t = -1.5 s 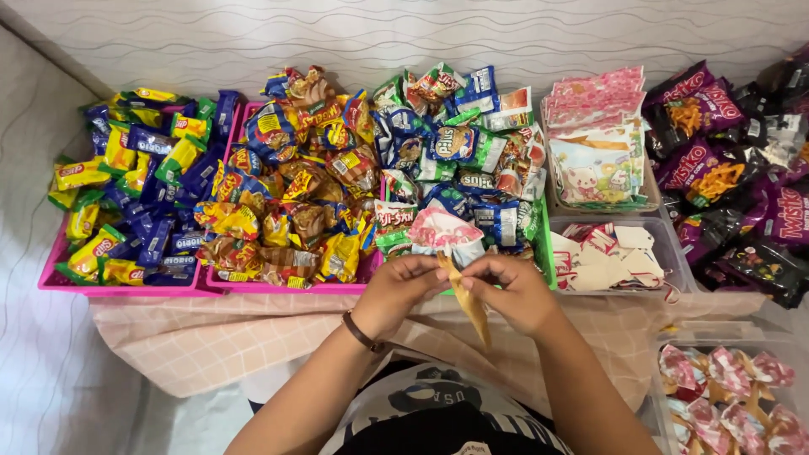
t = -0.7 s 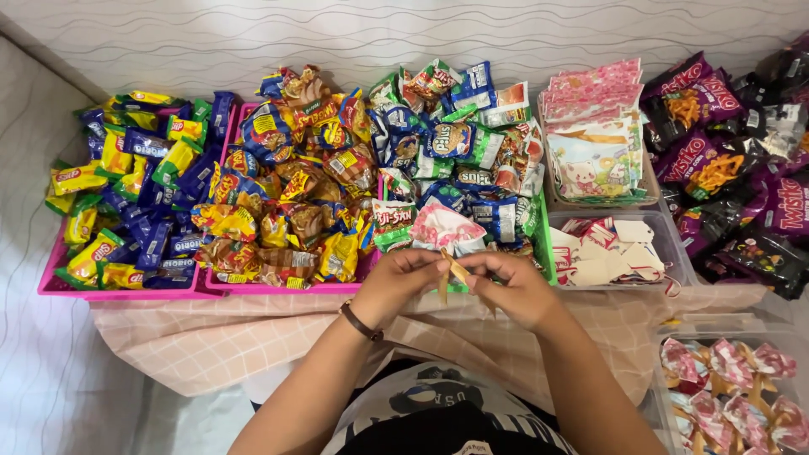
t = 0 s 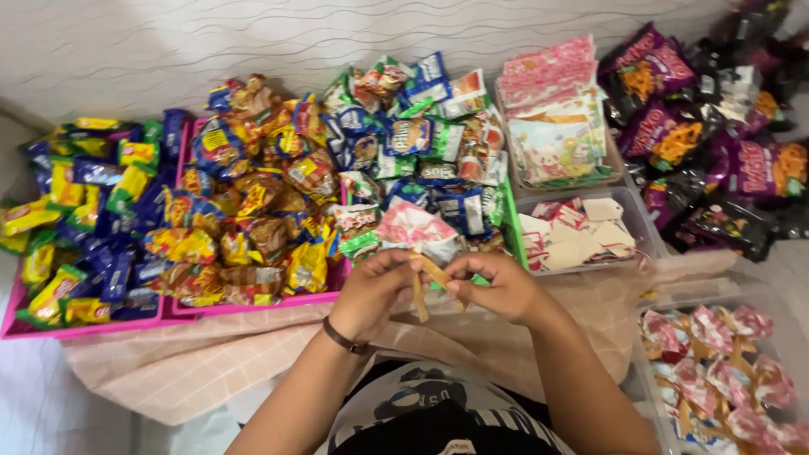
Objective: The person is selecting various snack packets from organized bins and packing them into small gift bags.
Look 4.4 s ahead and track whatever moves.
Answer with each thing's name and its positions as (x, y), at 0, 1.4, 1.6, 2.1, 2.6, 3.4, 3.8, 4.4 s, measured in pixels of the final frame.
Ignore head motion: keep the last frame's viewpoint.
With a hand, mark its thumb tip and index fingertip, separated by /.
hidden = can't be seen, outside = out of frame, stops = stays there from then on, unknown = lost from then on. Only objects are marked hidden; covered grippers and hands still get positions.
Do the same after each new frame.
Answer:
pink and blue gift bag with gold ribbon: (418, 235) (448, 214) (448, 216) (449, 215) (448, 215) stops
pink Happy Birthday tag: hidden (567, 219) (564, 223) (566, 226) (560, 260) (466, 261) stops
left hand: (417, 263)/(419, 258) (438, 232)/(436, 234) (439, 233)/(437, 235) (441, 233)/(439, 235) (446, 230)/(445, 231) (455, 243)/(451, 242) stops
right hand: (450, 290)/(443, 281) (578, 216)/(581, 212) (588, 220)/(595, 205) (565, 247)/(567, 247) (570, 256)/(565, 247) (466, 234)/(459, 229) (470, 246)/(464, 240) (468, 254)/(472, 248)

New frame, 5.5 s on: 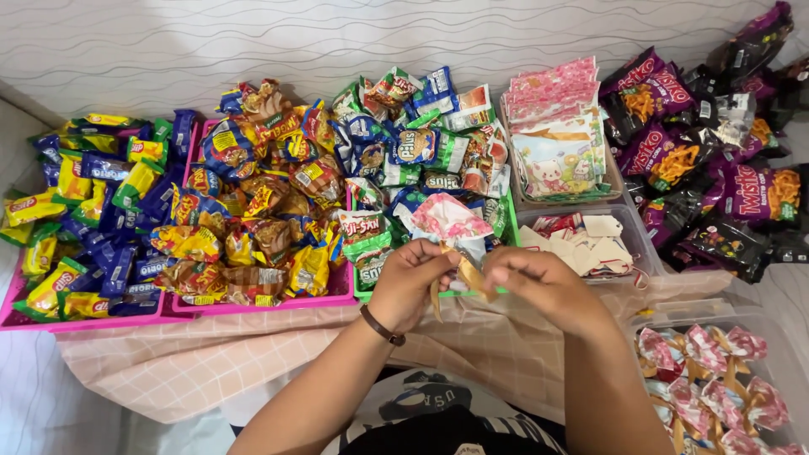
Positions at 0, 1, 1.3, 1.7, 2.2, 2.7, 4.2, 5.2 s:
pink and blue gift bag with gold ribbon: (450, 231) (452, 234) (450, 241) (452, 250) (455, 244) (450, 239) (450, 251) (452, 252)
pink Happy Birthday tag: (456, 283) (456, 281) (450, 287) (443, 288) (441, 286) (435, 279) (440, 298) (435, 298)
left hand: (456, 255)/(448, 256) (459, 259)/(451, 258) (443, 271)/(436, 263) (421, 271)/(427, 261) (430, 276)/(434, 264) (423, 265)/(428, 250) (446, 287)/(424, 277) (436, 268)/(451, 253)
right hand: (492, 271)/(488, 292) (471, 270)/(471, 278) (471, 275)/(467, 275) (487, 274)/(489, 276) (482, 270)/(491, 276) (469, 266)/(467, 263) (456, 268)/(463, 261) (464, 283)/(457, 287)

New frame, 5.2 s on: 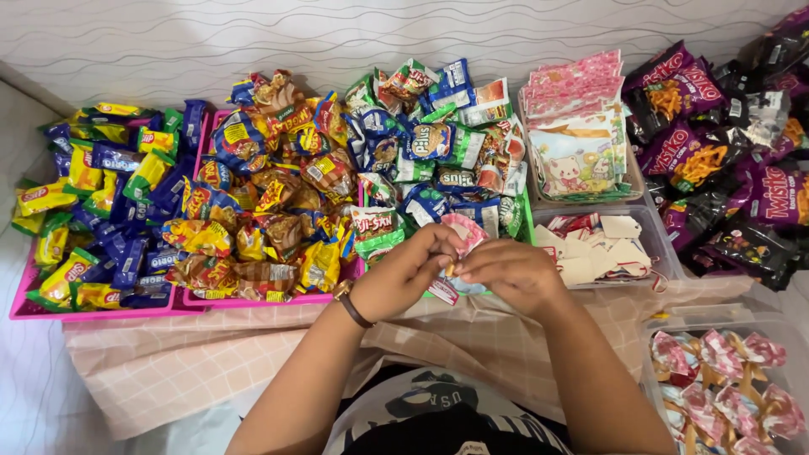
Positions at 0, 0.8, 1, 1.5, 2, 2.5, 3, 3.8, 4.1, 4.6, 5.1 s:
pink and blue gift bag with gold ribbon: (463, 245) (461, 236) (462, 238) (462, 236) (456, 237) (454, 235) (454, 236) (497, 246) (516, 257) outside outside
pink Happy Birthday tag: (444, 291) (449, 288) (446, 291) (443, 283) (437, 277) (438, 273) (439, 274) (493, 281) (520, 294) (804, 403) outside
left hand: (446, 261)/(461, 246) (450, 257)/(457, 238) (447, 259)/(458, 228) (450, 253)/(445, 229) (422, 222)/(411, 216) (414, 219)/(403, 215) (436, 236)/(428, 199) (475, 304)/(465, 210) (478, 313)/(481, 253) (490, 285)/(505, 243) (492, 268)/(496, 231)
right hand: (474, 277)/(466, 281) (465, 272)/(454, 271) (461, 278)/(453, 274) (461, 267)/(455, 271) (467, 273)/(460, 274) (476, 279)/(471, 279) (485, 270)/(483, 266) (489, 229)/(534, 197) (533, 268)/(538, 235) outside outside

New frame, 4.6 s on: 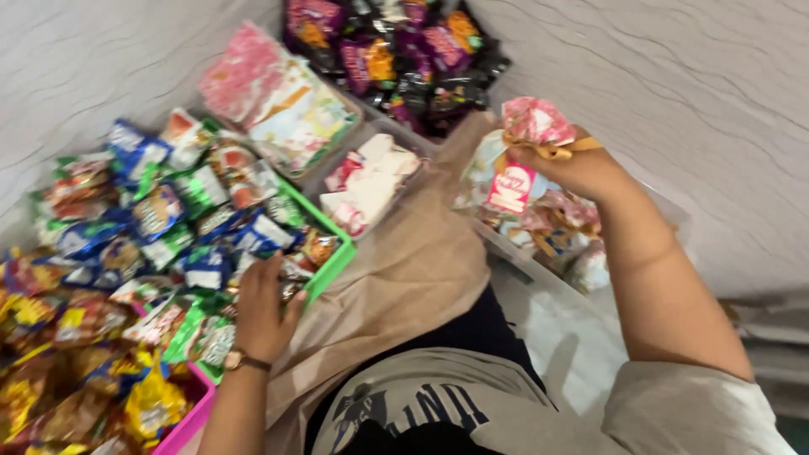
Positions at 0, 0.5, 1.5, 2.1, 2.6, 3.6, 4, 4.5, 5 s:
pink and blue gift bag with gold ribbon: (512, 158) (593, 228) (561, 244) (557, 238) (559, 243) hidden hidden hidden hidden
pink Happy Birthday tag: (511, 188) (586, 244) (552, 264) (551, 260) hidden hidden hidden hidden hidden
pink and blue cartoon gift bag: (281, 111) (281, 111) (281, 111) (281, 111) (281, 111) (281, 111) (272, 124) (277, 122) (261, 128)
left hand: (303, 293)/(280, 254) (288, 282)/(262, 252) (283, 282)/(265, 257) (284, 285)/(266, 259) (293, 285)/(269, 261) (290, 296)/(259, 272) (284, 296)/(255, 272) (281, 297)/(254, 274) (263, 299)/(234, 273)
right hand: (511, 150)/(527, 158) (605, 227)/(614, 226) (560, 252)/(555, 252) (553, 251)/(553, 254) (600, 216)/(608, 228) (367, 107)/(368, 108) (298, 119)/(307, 110) (290, 105)/(294, 103) (284, 104)/(279, 107)

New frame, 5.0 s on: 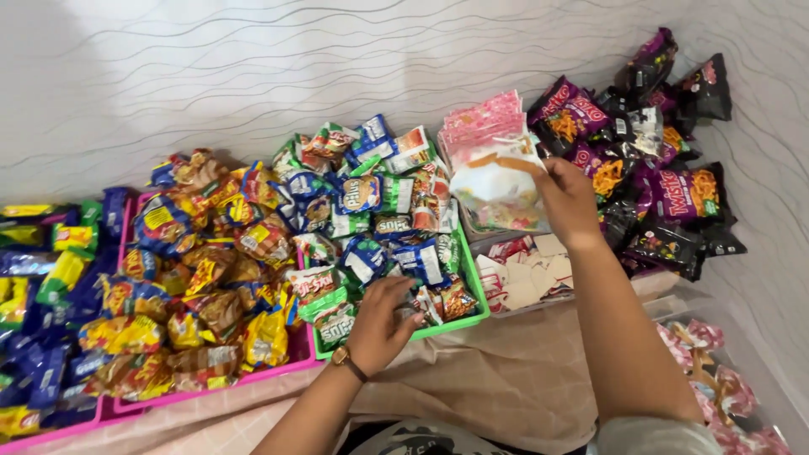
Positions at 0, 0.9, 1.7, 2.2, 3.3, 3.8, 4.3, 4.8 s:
pink and blue cartoon gift bag: (499, 179) (406, 327) (412, 334) (408, 346) (417, 358) (412, 360) (410, 371) (415, 368)
left hand: (419, 316)/(413, 281) (389, 316)/(398, 300) (395, 329)/(417, 303) (403, 340)/(418, 309) (402, 344)/(414, 316) (391, 346)/(414, 327) (408, 340)/(413, 330) (390, 362)/(388, 347)
right hand: (539, 176)/(532, 177) (444, 316)/(436, 301) (439, 306)/(441, 315) (424, 309)/(430, 316) (425, 323)/(434, 310) (427, 324)/(426, 325) (429, 372)/(448, 368) (454, 371)/(480, 372)

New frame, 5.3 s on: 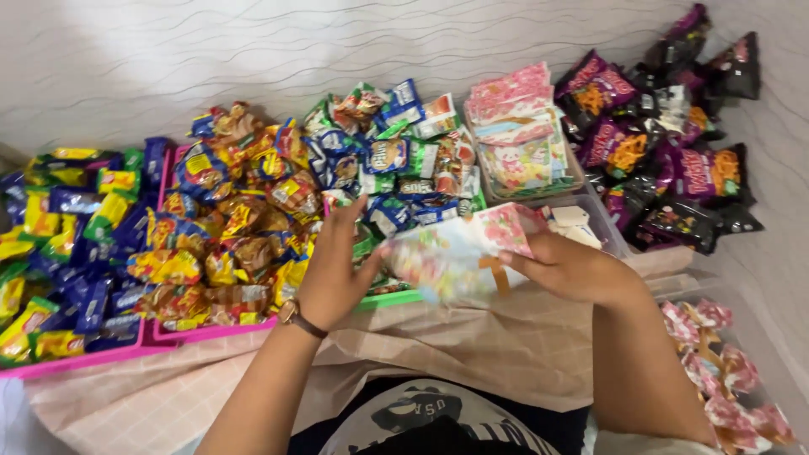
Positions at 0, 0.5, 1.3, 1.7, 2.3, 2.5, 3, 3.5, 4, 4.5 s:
pink and blue cartoon gift bag: (458, 253) (521, 239) (565, 221) (598, 211) (579, 222) (576, 227) (568, 237) (574, 225) (581, 218) (565, 230)
purple Twisko snack packet: (705, 174) (705, 174) (717, 164) (703, 166) (736, 144) (655, 187) (635, 195) (649, 195) (670, 154) (616, 201)
left hand: (384, 252)/(365, 197) (516, 271)/(465, 274) (523, 226)/(558, 197) (562, 205)/(589, 183) (559, 210)/(572, 191) (557, 224)/(569, 205) (548, 234)/(563, 213) (538, 224)/(563, 195) (548, 221)/(573, 187) (552, 218)/(564, 185)
right hand: (503, 253)/(522, 278) (500, 282)/(495, 267) (718, 171)/(711, 149) (679, 158)/(722, 160) (730, 149)/(739, 127) (656, 178)/(647, 157) (612, 200)/(626, 182) (670, 174)/(698, 165) (684, 161)/(729, 119) (618, 218)/(629, 170)

